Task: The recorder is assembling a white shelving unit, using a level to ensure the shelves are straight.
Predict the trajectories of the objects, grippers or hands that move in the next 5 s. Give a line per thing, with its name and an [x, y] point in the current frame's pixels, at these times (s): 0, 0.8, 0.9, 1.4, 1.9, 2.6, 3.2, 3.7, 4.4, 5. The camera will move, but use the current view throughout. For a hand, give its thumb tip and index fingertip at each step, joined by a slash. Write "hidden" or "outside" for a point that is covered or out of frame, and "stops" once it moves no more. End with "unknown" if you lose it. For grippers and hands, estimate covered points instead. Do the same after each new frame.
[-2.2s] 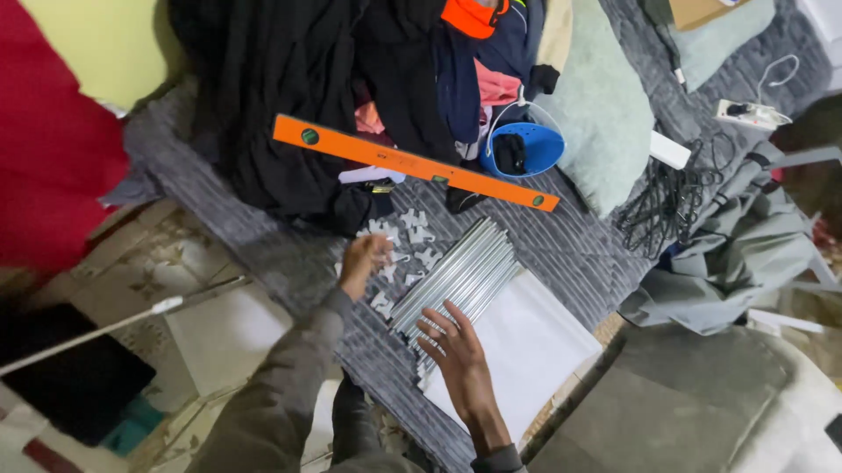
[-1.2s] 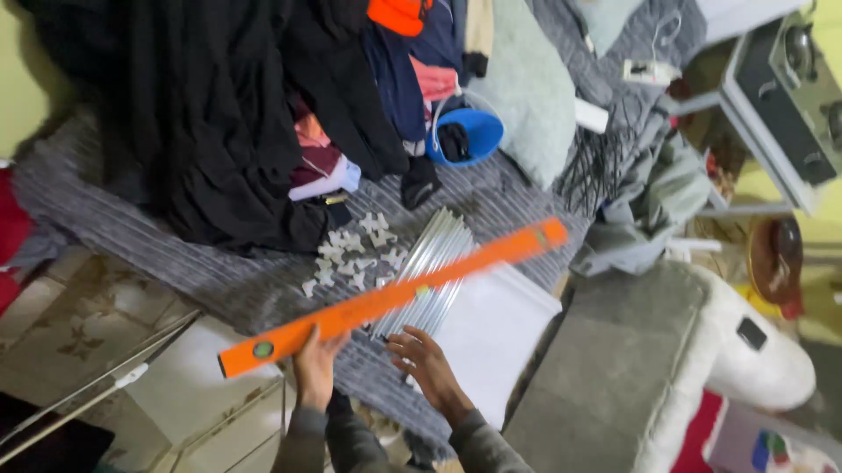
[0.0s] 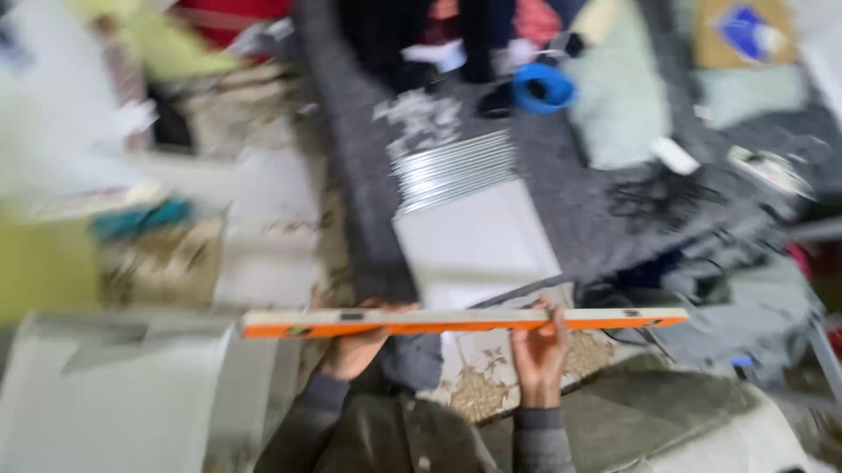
orange spirit level: [471, 322] outside outside outside outside outside outside outside outside outside
left hand: [383, 329]/[390, 312] outside outside outside outside outside outside outside outside outside
right hand: [564, 316]/[549, 299] [436, 357]/[417, 349] [424, 349]/[402, 342] outside outside outside outside outside outside outside

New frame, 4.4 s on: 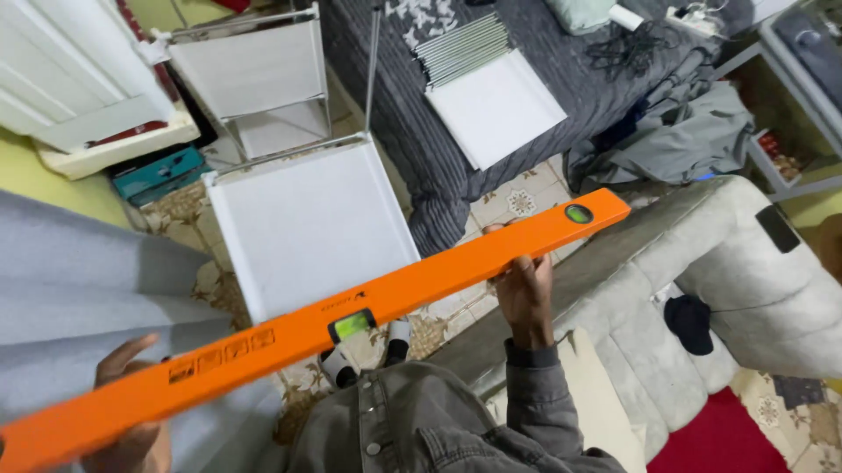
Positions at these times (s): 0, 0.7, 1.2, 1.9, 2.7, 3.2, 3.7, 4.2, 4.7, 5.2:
orange spirit level: [347, 313] [354, 277] [368, 270] [353, 280] [349, 286] [346, 290] [348, 293] [349, 294] [347, 293] [406, 257]
left hand: [149, 425]/[150, 361] [167, 362]/[166, 356] [201, 347]/[179, 341] [181, 364]/[184, 343] [178, 378]/[179, 348] [175, 379]/[166, 354] [178, 376]/[166, 366] [183, 376]/[169, 363] [175, 382]/[164, 378] [247, 342]/[251, 305]
right hand: [523, 256]/[514, 223] [544, 230]/[527, 239] [527, 224]/[505, 213] [514, 227]/[497, 215] [508, 231]/[496, 219] [506, 236]/[498, 220] [504, 235]/[495, 224] [504, 236]/[496, 223] [506, 233]/[497, 228] [531, 193]/[516, 197]

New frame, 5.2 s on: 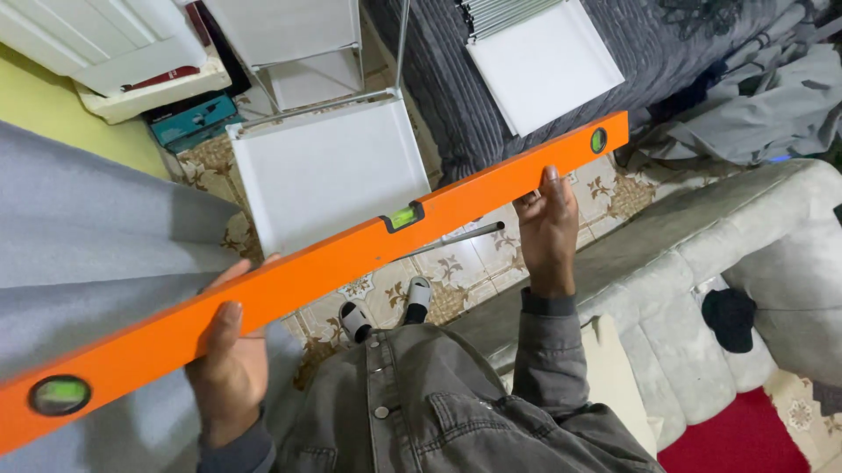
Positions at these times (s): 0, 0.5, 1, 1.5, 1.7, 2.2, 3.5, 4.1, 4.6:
orange spirit level: [408, 229] [410, 180] [413, 196] [403, 218] [402, 218] [405, 219] [415, 217] [413, 211] [399, 188]
left hand: [231, 306]/[240, 266] [268, 282]/[277, 247] [325, 296]/[315, 265] [331, 308]/[324, 283] [330, 308]/[323, 283] [327, 307]/[321, 282] [320, 304]/[318, 274] [212, 281]/[221, 237] [100, 299]/[134, 265]
right hand: [556, 166]/[538, 169] [458, 245]/[459, 226] [434, 240]/[448, 239] [438, 231]/[448, 240] [439, 231]/[447, 241] [438, 233]/[446, 242] [476, 229]/[471, 215] [563, 161]/[539, 152] [564, 143]/[545, 138]

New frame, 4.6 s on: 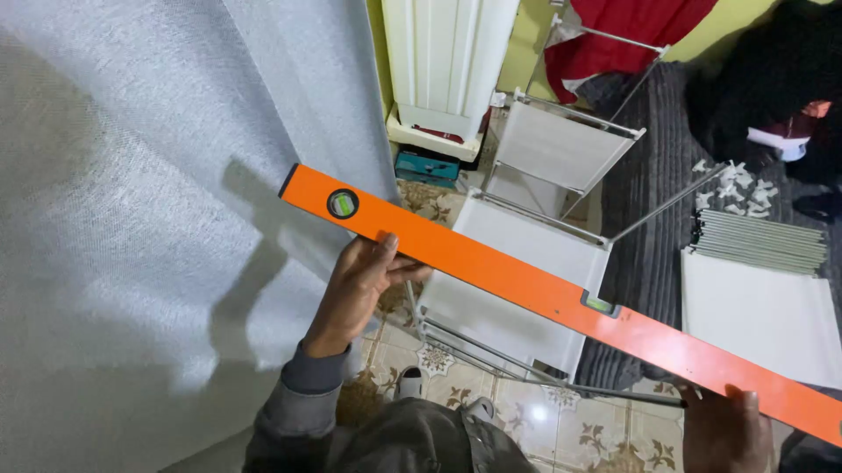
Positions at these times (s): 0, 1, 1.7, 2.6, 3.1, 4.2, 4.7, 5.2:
orange spirit level: [595, 318] [525, 342] [529, 352] [526, 352] [522, 352] [518, 358] [522, 358] [532, 362]
left hand: [389, 238]/[409, 233] [349, 268]/[351, 260] [360, 278]/[363, 259] [365, 285]/[370, 269] [362, 289]/[354, 282] [358, 290]/[361, 275] [357, 289]/[359, 274] [344, 281]/[362, 253]
right hand: [757, 397]/[737, 378] [689, 430]/[698, 403] [686, 440]/[701, 414] [668, 439]/[675, 418] [668, 437]/[670, 423] [668, 444]/[673, 425] [670, 446]/[674, 421] [672, 448]/[679, 432]

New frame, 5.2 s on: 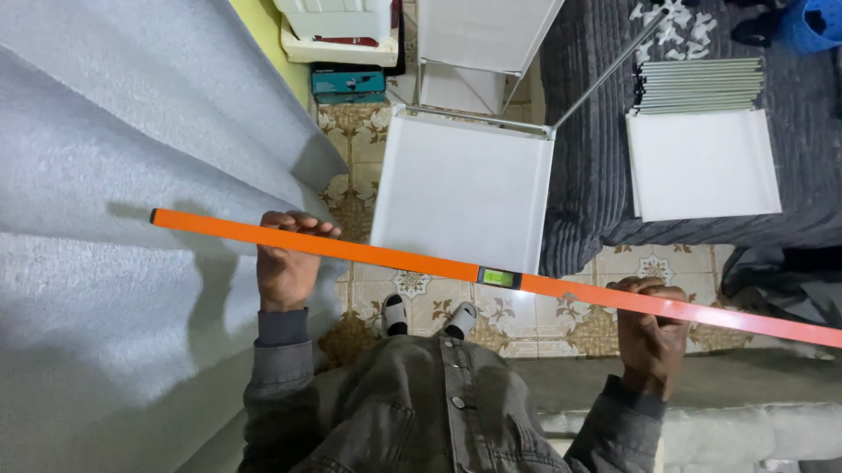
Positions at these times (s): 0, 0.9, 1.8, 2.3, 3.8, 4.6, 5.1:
orange spirit level: [499, 277] [494, 284] [495, 287] [493, 285] [491, 265] [490, 267] [575, 265]
left hand: [277, 257]/[289, 219] [269, 264]/[281, 244] [270, 265]/[280, 243] [269, 265]/[279, 241] [313, 251]/[309, 238] [320, 254]/[318, 232] unknown
right hand: [645, 314]/[650, 296] [650, 319]/[649, 300] [651, 323]/[650, 302] [648, 319]/[649, 301] [642, 311]/[640, 287] [644, 307]/[638, 285] [756, 290]/[737, 268]

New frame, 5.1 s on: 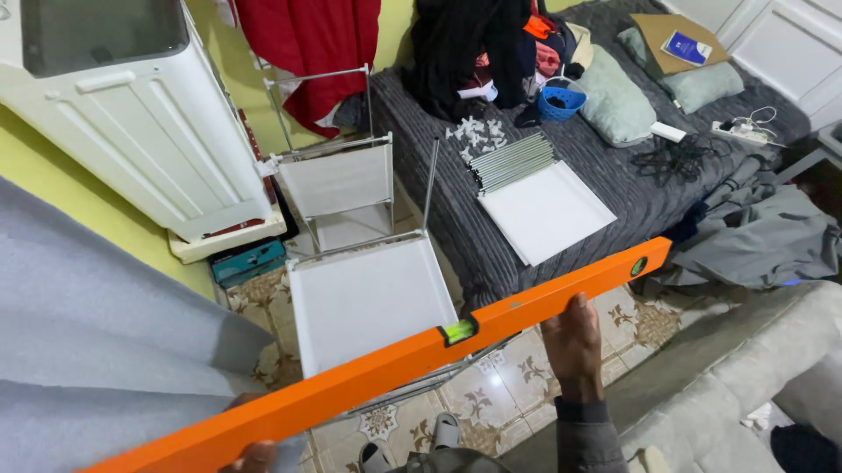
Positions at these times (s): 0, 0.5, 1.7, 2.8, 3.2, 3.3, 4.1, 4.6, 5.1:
orange spirit level: [460, 340] [498, 280] [471, 214] [459, 227] [427, 248] [430, 245] [428, 245] [436, 250] [423, 255]
right hand: [583, 298]/[564, 288] [570, 227]/[546, 224] [471, 196]/[452, 202] [450, 122]/[431, 119] [423, 139]/[411, 135] [420, 138]/[409, 137] [410, 133]/[398, 138] [418, 134]/[406, 142] [407, 143]/[390, 148]

